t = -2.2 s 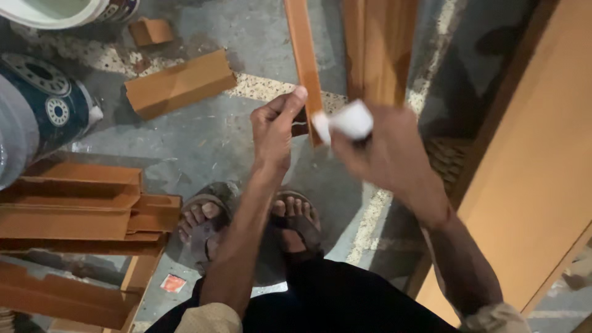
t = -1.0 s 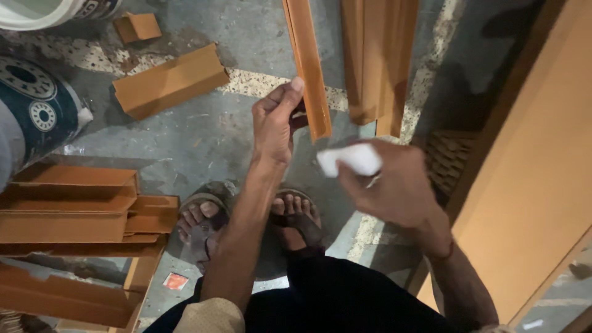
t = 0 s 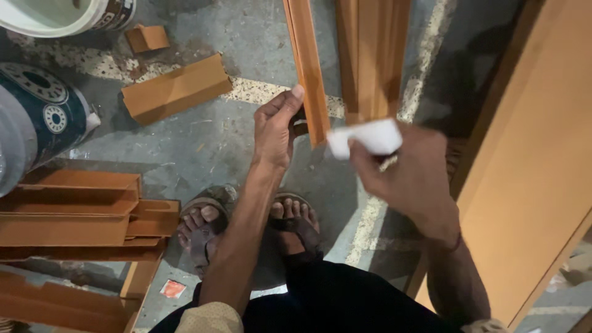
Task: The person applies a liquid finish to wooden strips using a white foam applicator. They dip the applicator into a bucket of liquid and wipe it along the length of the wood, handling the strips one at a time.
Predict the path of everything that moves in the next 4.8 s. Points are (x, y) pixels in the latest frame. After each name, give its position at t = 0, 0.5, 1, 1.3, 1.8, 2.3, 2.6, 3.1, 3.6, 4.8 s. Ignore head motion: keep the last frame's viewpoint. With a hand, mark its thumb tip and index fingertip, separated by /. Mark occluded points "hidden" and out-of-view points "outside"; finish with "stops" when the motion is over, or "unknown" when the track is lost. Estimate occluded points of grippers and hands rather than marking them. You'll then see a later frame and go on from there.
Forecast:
long orange-brown angled strip: (306, 56) (304, 54) (300, 57) (303, 58) (304, 55) (298, 36) (294, 36) outside outside (2, 192)
white foam applicator: (364, 139) (349, 145) (341, 148) (349, 123) (346, 112) (350, 51) (334, 99) (425, 109) (393, 117) outside
left hand: (299, 91)/(310, 99) (287, 91)/(307, 91) (280, 92)/(302, 91) (285, 95)/(300, 89) (295, 100)/(307, 97) (291, 102)/(306, 99) (282, 102)/(302, 102) (243, 89)/(252, 48) (119, 70)/(110, 74) outside
right hand: (352, 146)/(355, 130) (340, 151)/(341, 140) (333, 157)/(331, 145) (341, 127)/(343, 107) (339, 119)/(339, 100) (339, 55)/(341, 49) (328, 108)/(329, 99) (413, 115)/(412, 98) (383, 123)/(387, 104) outside

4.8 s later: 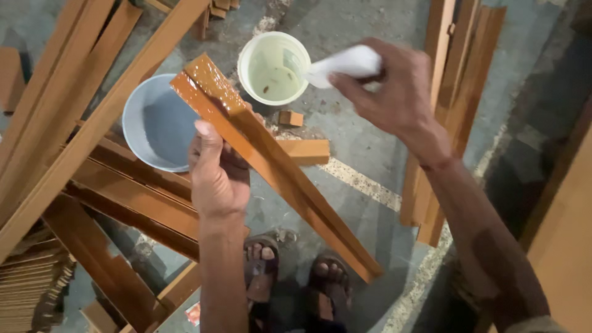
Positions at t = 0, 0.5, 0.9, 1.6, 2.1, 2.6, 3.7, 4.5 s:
long orange-brown angled strip: (273, 166) (249, 168) (232, 170) (189, 209) (189, 214) (192, 212) (272, 186) (321, 188)
white foam applicator: (344, 66) (255, 72) (262, 39) (254, 18) (147, 94) (134, 84) (310, 142) (394, 137)
left hand: (199, 126)/(229, 111) (192, 141)/(204, 115) (175, 149)/(189, 122) (109, 193)/(119, 171) (108, 199)/(119, 184) (110, 192)/(123, 174) (199, 140)/(219, 128) (283, 148)/(292, 111)
right hand: (334, 74)/(343, 51) (268, 78)/(264, 62) (270, 50)/(270, 31) (270, 9)/(268, 18) (152, 103)/(148, 97) (144, 46)/(148, 53) (310, 151)/(311, 138) (382, 160)/(389, 134)

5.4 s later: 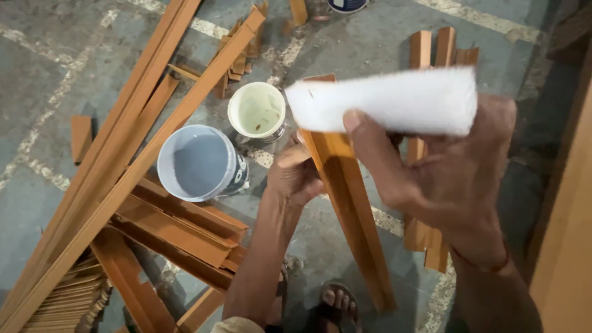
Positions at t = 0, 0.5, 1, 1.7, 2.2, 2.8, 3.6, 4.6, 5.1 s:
long orange-brown angled strip: (347, 194) (349, 172) (349, 182) (365, 163) (364, 163) (358, 180) (359, 179) (205, 186) (91, 300)
white foam applicator: (381, 103) (392, 241) (409, 134) (389, 279) (409, 202) (426, 260) (427, 257) (409, 174) (173, 162)
left hand: (317, 145)/(331, 124) (318, 114)/(333, 111) (310, 117)/(335, 120) (326, 120)/(335, 144) (329, 123)/(336, 143) (323, 123)/(334, 131) (331, 121)/(339, 137) (117, 195)/(138, 175) outside/(19, 282)
right hand: (369, 132)/(381, 111) (383, 242)/(389, 227) (385, 142)/(395, 124) (377, 277)/(383, 259) (393, 212)/(415, 195) (402, 258)/(413, 239) (404, 260)/(414, 243) (392, 178)/(407, 165) (186, 165)/(178, 157)

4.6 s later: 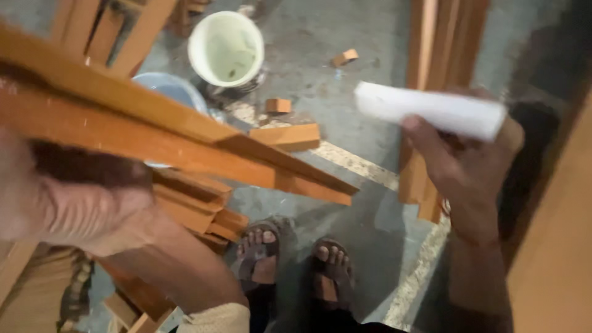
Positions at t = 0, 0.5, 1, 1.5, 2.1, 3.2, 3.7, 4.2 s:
long orange-brown angled strip: (176, 139) (51, 290) (21, 255) (60, 182) (158, 67) outside (226, 28) (237, 40)
white foam applicator: (429, 111) (135, 114) (105, 80) (232, 85) (354, 133) (352, 147) (397, 198) (362, 182)
left hand: (43, 156)/(72, 126) outside outside outside (120, 84)/(104, 38) (228, 59)/outside (181, 53)/outside (198, 56)/(194, 9)
right hand: (409, 117)/(427, 100) (153, 118)/(141, 108) (112, 48)/(118, 51) (239, 83)/(244, 86) (349, 129)/(375, 96) (352, 156)/(378, 118) (347, 187)/(360, 151) (345, 179)/(353, 156)

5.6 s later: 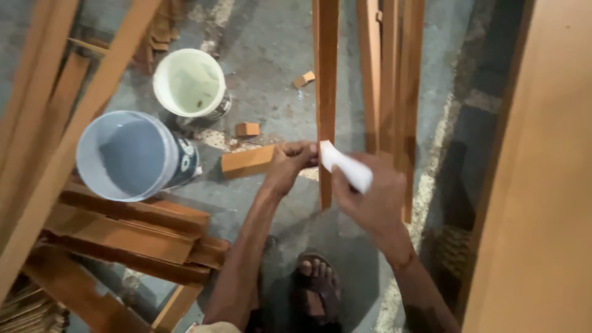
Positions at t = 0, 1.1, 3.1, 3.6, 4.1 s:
long orange-brown angled strip: (326, 93) (325, 136) (329, 130) (330, 134) (337, 145)
white foam applicator: (346, 166) (326, 49) hidden (319, 42) (324, 72)
left hand: (316, 146)/(323, 146) (342, 200)/(348, 190) (334, 199)/(346, 194) (331, 194)/(345, 189) (339, 195)/(347, 189)
right hand: (337, 169)/(349, 157) (326, 55)/(331, 31) unknown

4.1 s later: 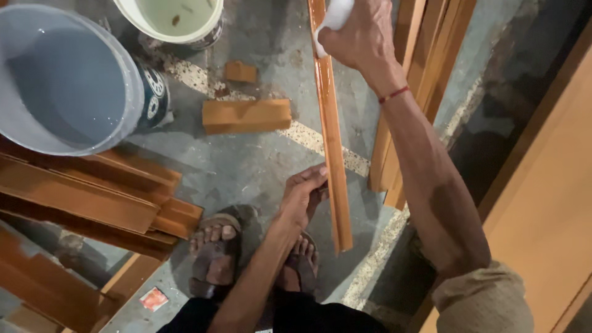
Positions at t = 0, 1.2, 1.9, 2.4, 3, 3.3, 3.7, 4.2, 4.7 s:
long orange-brown angled strip: (329, 116) (325, 115) (328, 108) (327, 118) (324, 115) (320, 116) (316, 102) (294, 89) (287, 56)
white foam applicator: (333, 22) (323, 22) (380, 24) (348, 60) (355, 198) (363, 143) (355, 149) outside outside
left hand: (323, 172)/(332, 166) (320, 170)/(328, 165) (319, 161)/(329, 158) (319, 165)/(327, 160) (314, 159)/(322, 154) (305, 155)/(318, 153) (302, 161)/(316, 162) (291, 184)/(309, 166) (293, 195)/(308, 175)
right hand: (331, 29)/(346, 6) (339, 7)/(353, 10) (377, 27)/(391, 13) (346, 67)/(369, 67) (350, 206)/(357, 195) (355, 150)/(360, 137) (347, 161)/(347, 145) outside outside

